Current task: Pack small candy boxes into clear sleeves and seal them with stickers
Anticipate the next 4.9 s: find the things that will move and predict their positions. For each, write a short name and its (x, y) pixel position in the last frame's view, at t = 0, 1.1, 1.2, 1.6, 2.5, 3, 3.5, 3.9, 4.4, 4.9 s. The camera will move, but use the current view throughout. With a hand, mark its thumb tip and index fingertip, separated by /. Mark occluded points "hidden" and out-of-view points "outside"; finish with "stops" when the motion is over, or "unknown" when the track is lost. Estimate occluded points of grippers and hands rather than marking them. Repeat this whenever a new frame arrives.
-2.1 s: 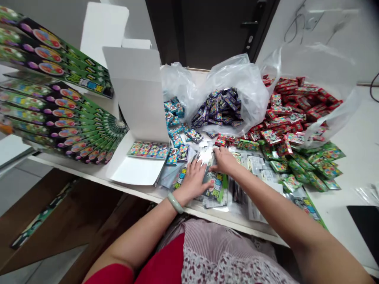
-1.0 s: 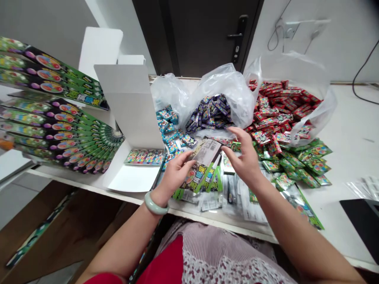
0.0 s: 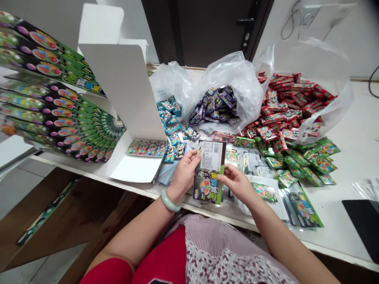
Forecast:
green and black candy box: (210, 172) (216, 192) (217, 194) (219, 195) (221, 201) (220, 203) (224, 203) (225, 200) (224, 197) (226, 200)
left hand: (203, 155)/(202, 152) (210, 165)/(208, 161) (211, 164)/(209, 157) (210, 171)/(210, 156) (217, 167)/(215, 166) (215, 178)/(216, 175) (217, 174)/(218, 174) (214, 170)/(213, 168) (214, 167)/(212, 165) (221, 170)/(219, 168)
right hand: (215, 179)/(217, 174) (231, 178)/(232, 166) (233, 176)/(239, 158) (233, 177)/(235, 160) (232, 170)/(234, 171) (234, 180)/(234, 178) (239, 178)/(237, 179) (237, 172)/(233, 169) (253, 175)/(252, 174) (257, 164)/(259, 166)

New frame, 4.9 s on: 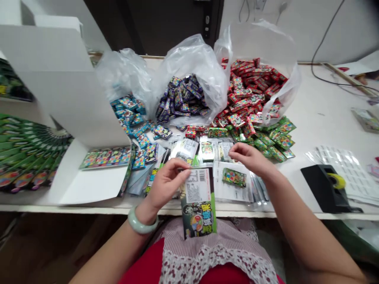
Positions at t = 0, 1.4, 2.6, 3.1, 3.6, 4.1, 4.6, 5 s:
green and black candy box: (198, 202) (194, 203) (183, 171) (181, 165) (176, 163) (178, 168) (177, 166) (170, 164)
green candy packet: (207, 149) (207, 149) hidden (204, 147) (203, 144) (199, 168) (193, 160) hidden
left hand: (190, 171)/(188, 169) (190, 171)/(189, 164) (174, 182)/(177, 158) (175, 178)/(179, 152) (173, 180)/(171, 149) (174, 185)/(174, 153) (176, 181)/(173, 151) (173, 176)/(169, 150)

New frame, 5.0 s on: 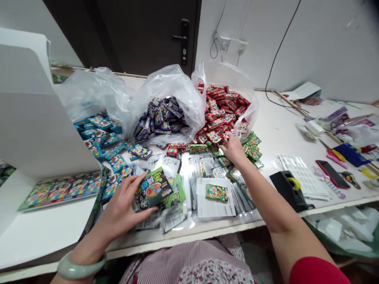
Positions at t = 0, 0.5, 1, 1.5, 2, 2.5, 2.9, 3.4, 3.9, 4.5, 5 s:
green and black candy box: (152, 189) (153, 187) (158, 188) (161, 190) (158, 188) (138, 200) (132, 195) (146, 189) (154, 184) (141, 200) (129, 203)
red candy packet: (225, 140) (213, 159) (202, 162) (183, 183) (172, 178) hidden hidden hidden hidden hidden hidden
purple candy packet: (140, 151) (140, 151) (140, 151) (140, 151) (140, 151) (137, 154) (149, 143) (168, 180) (166, 169) hidden hidden
left hand: (155, 202)/(150, 174) (154, 201)/(148, 173) (156, 205)/(152, 174) (158, 208)/(157, 174) (160, 212)/(152, 176) (140, 224)/(126, 185) (138, 214)/(121, 182) (151, 207)/(135, 174) (156, 207)/(141, 174) (147, 225)/(128, 185) (137, 225)/(118, 188)
right hand: (219, 145)/(224, 136) (214, 155)/(210, 152) (202, 173)/(198, 156) (190, 195)/(173, 175) (175, 190)/(168, 174) (140, 155)/(144, 150) (151, 145)/(155, 142) (171, 177)/(168, 169) (166, 178)/(167, 175) (134, 156)/(135, 155) (140, 155)/(138, 151)

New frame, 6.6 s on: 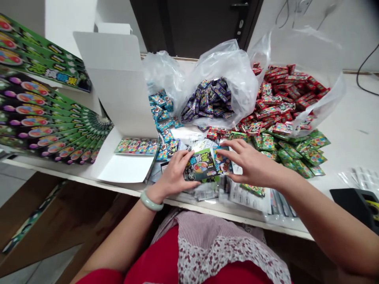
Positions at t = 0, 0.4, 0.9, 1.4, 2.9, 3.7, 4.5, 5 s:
green and black candy box: (200, 165) (202, 173) (204, 165) (203, 195) (214, 196) (212, 196) (217, 193) (217, 190)
blue candy packet: (222, 161) (225, 172) (215, 156) hidden hidden hidden hidden hidden
left hand: (200, 183)/(197, 151) (200, 191)/(199, 157) (204, 179)/(196, 156) (202, 182)/(199, 160) (211, 174)/(211, 172) (208, 179)/(210, 177) (208, 172)/(210, 170) (207, 170)/(208, 168)
right hand: (230, 173)/(215, 154) (232, 182)/(215, 163) (216, 169)/(212, 157) (217, 177)/(211, 167) (225, 177)/(227, 177) (226, 180)/(223, 180) (228, 176)/(223, 170) (240, 166)/(239, 167)

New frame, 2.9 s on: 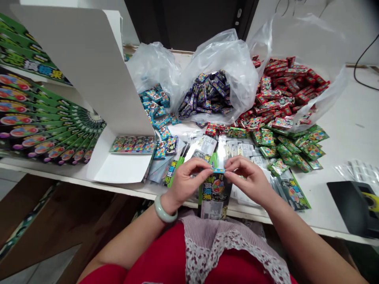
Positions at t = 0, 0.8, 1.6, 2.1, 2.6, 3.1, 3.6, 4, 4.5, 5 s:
green and black candy box: (214, 194) (213, 195) (216, 192) (216, 188) (217, 191) (214, 191) (213, 190) (182, 173) (127, 147) (134, 141)
white sticker sheet: (249, 192) (249, 192) (249, 192) (249, 192) (249, 192) (249, 192) (249, 192) (249, 192) (249, 192) (245, 181)
left hand: (211, 172)/(211, 170) (207, 177)/(210, 174) (207, 169)/(209, 167) (206, 167)/(207, 165) (211, 168)/(211, 168) (211, 167)/(211, 169) (214, 172)/(209, 164) (169, 187)/(171, 175) (134, 157)/(142, 148) unknown
right hand: (225, 174)/(227, 174) (226, 178)/(223, 178) (228, 173)/(222, 167) (239, 162)/(238, 163) (236, 159)/(237, 163) (215, 162)/(222, 167) (212, 166)/(218, 165) (223, 161)/(218, 156) (222, 177)/(219, 176) (267, 184)/(263, 181)

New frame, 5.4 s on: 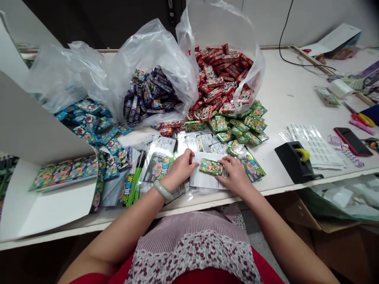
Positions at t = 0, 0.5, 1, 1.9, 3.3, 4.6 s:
white sticker sheet: (208, 172) (203, 159) (198, 152) (197, 168) (197, 177) (206, 171)
green candy packet: (211, 166) (207, 181) (207, 181) hidden hidden (213, 176)
left hand: (197, 164)/(194, 158) (190, 154)/(186, 151) (184, 144)/(180, 139) (181, 153)/(178, 154) (182, 157)/(180, 161) (184, 159)/(181, 150)
right hand: (218, 176)/(217, 163) (222, 157)/(223, 150) (215, 142)/(215, 137) (214, 151)/(216, 156) (207, 163)/(213, 168) (219, 181)/(216, 174)

